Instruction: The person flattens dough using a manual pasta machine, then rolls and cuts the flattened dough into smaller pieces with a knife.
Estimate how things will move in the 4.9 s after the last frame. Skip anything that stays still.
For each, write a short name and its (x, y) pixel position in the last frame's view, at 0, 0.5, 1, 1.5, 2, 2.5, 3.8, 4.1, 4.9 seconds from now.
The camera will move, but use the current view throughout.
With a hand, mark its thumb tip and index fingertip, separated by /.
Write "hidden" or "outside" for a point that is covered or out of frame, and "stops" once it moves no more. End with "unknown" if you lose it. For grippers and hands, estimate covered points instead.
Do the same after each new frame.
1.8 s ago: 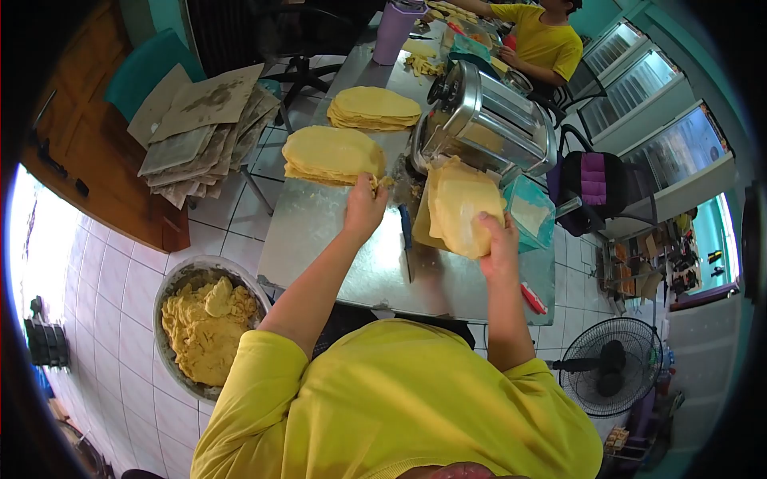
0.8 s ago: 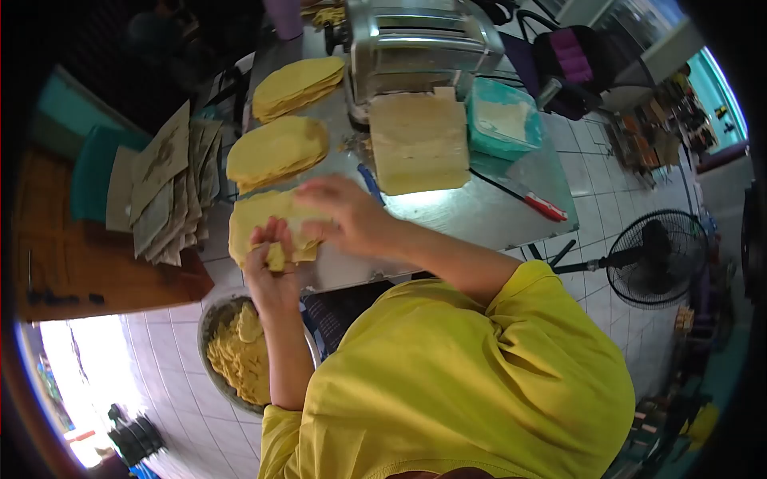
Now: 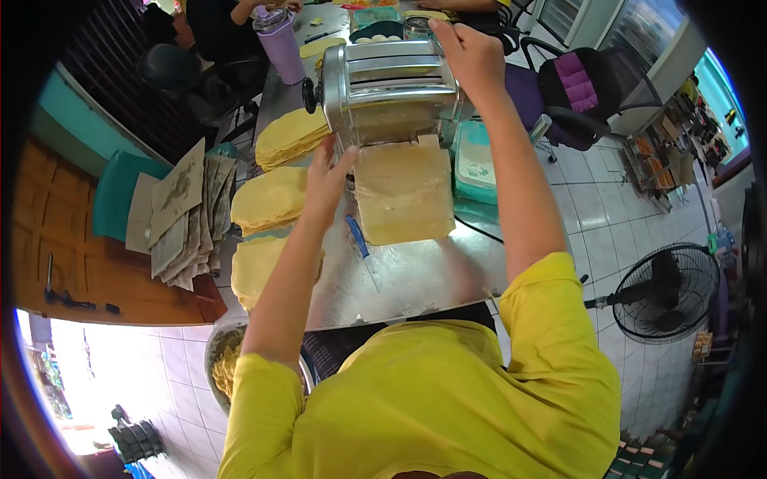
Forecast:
lump of yellow dough: hidden hidden hidden hidden (255, 351) (253, 350) (225, 355) (219, 351) (405, 233)
left hand: (353, 148)/(337, 135) (363, 136)/(351, 124) (362, 134)/(346, 124) (197, 294)/(192, 285) (299, 376)/(291, 374) (255, 352)/(238, 351) (217, 372)/(214, 360) (210, 369)/(204, 353) (394, 252)/(393, 223)
right hand: (430, 34)/(445, 54) (428, 42)/(445, 51) (426, 40)/(447, 53) (450, 34)/(454, 32) (455, 33)/(468, 32) (461, 32)/(474, 32) (464, 33)/(476, 30) (426, 65)/(440, 62) (427, 237)/(430, 214)

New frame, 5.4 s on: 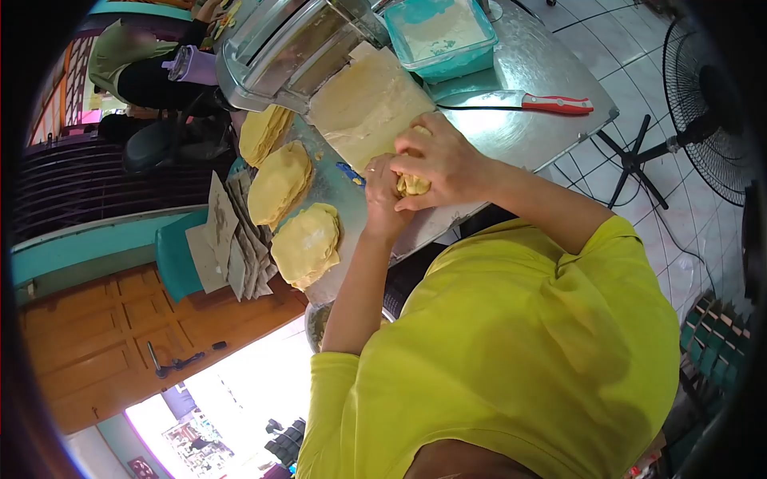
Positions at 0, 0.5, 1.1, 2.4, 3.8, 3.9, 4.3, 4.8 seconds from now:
lump of yellow dough: (412, 177) (405, 200) (410, 198) (400, 189) (401, 192) (402, 191) (405, 185) (386, 219)
blue-handled knife: (351, 175) (351, 175) (351, 175) (351, 175) (322, 139) (317, 135) (322, 158) (322, 158)
left hand: (424, 182)/(410, 161) (424, 215)/(415, 191) (438, 220)/(412, 198) (424, 205)/(406, 187) (321, 154)/(314, 151) (319, 148)/(311, 145) (414, 213)/(383, 185) (392, 242)/(348, 206)
right hand: (404, 198)/(403, 167) (404, 239)/(412, 212) (430, 203)/(419, 195) (400, 207)/(404, 188) (394, 177)/(405, 176) (394, 176)/(405, 175) (388, 171)/(395, 167) (361, 212)/(358, 200)

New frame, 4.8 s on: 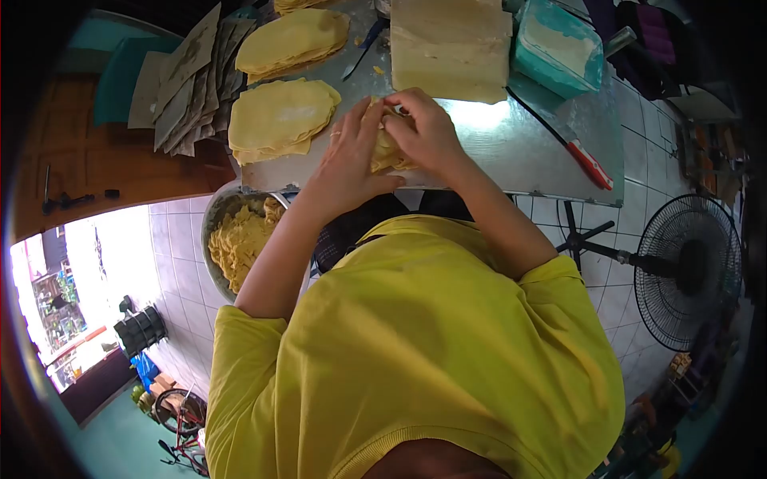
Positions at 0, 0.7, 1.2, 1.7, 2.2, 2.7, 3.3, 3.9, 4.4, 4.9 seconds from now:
lump of yellow dough: (387, 141) (395, 126) (397, 126) (393, 109) (396, 124) (411, 120) (395, 127) (404, 109) (425, 126) (397, 118)
left hand: (391, 168)/(379, 103) (414, 138)/(391, 103) (398, 149)/(394, 100) (408, 118)/(388, 92) (403, 145)/(393, 91) (391, 130)/(392, 102) (395, 139)/(393, 96) (392, 119)/(392, 89) (413, 142)/(418, 97) (408, 113)/(401, 92)
right hand: (387, 118)/(388, 105) (386, 77)/(398, 99) (394, 127)/(398, 94) (385, 86)/(411, 93) (408, 130)/(415, 106) (420, 118)/(412, 97) (422, 136)/(413, 108) (415, 110)/(406, 85) (429, 122)/(426, 105) (390, 85)/(411, 92)

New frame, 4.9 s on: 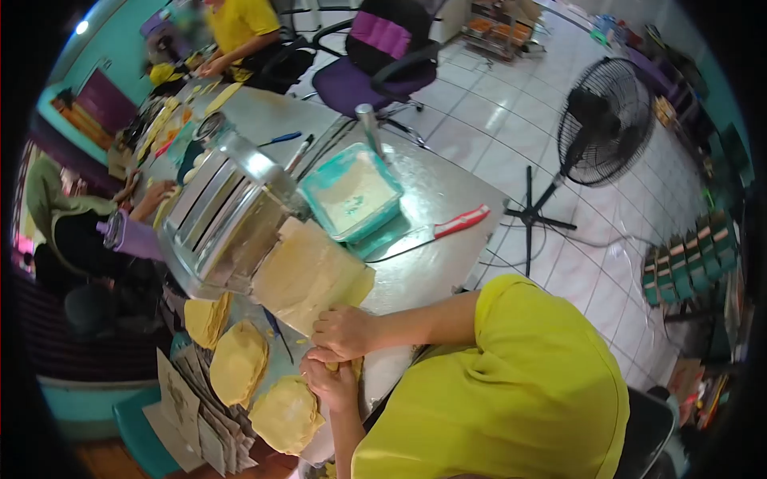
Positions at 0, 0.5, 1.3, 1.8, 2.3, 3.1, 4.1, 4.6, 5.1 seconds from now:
lump of yellow dough: (340, 364) (338, 366) (339, 361) (358, 356) (338, 346) (344, 346) (342, 351) (352, 366) (344, 353)
left hand: (342, 352)/(324, 348) (339, 350)/(320, 350) (351, 362)/(314, 352) (365, 370)/(334, 351) (339, 358)/(317, 341) (346, 359)/(328, 348) (347, 366)/(326, 350) (364, 373)/(331, 357) (347, 350)/(338, 349)
right hand: (315, 355)/(328, 343) (316, 358)/(330, 347) (318, 356)/(323, 345) (371, 357)/(341, 346) (351, 337)/(334, 334) (354, 340)/(333, 335) (352, 346)/(334, 340) (359, 361)/(337, 354) (326, 345)/(336, 338)

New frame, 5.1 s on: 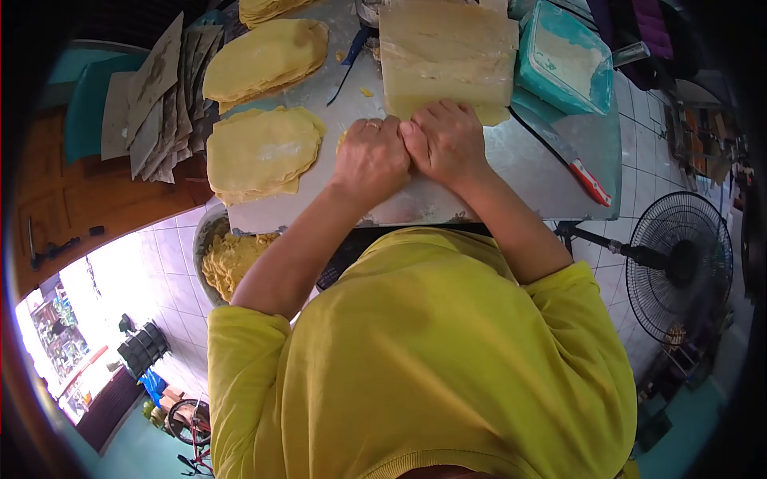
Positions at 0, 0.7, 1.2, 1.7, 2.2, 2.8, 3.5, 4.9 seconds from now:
lump of yellow dough: (405, 150) (420, 186) (404, 148) (406, 174) (403, 141) (412, 171) (399, 128) (417, 187)
left hand: (405, 149)/(401, 140) (411, 206)/(405, 161) (415, 166)/(389, 143) (381, 197)/(372, 155) (376, 167)/(370, 129) (412, 191)/(410, 142) (407, 140)/(391, 114) (420, 212)/(419, 168)
right hand: (406, 125)/(419, 129) (429, 192)/(438, 166) (419, 120)/(427, 126) (431, 193)/(438, 152) (429, 158)/(435, 121) (416, 165)/(417, 141) (408, 110)/(420, 116) (404, 204)/(425, 169)

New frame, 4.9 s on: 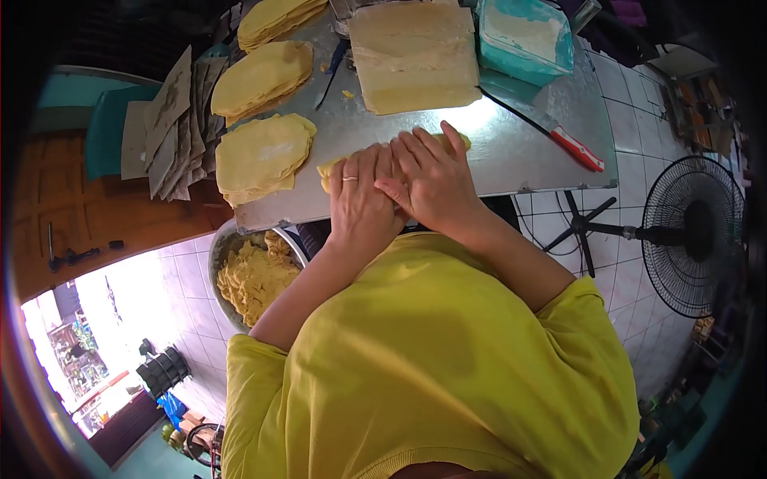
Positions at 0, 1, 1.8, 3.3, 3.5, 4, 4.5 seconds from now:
lump of yellow dough: (393, 163) (394, 161) (385, 136) (367, 148) (366, 147) (354, 139) (382, 120)
left hand: (403, 190)/(392, 145) (395, 195)/(386, 147) (390, 137)/(365, 102) (350, 178)/(320, 147) (346, 179)/(320, 150) (364, 145)/(308, 92) (392, 184)/(366, 115)
right hand: (380, 177)/(397, 145) (394, 188)/(400, 150) (381, 137)/(396, 122) (402, 157)/(400, 114) (401, 153)/(403, 113) (335, 173)/(338, 83) (354, 131)/(369, 79)

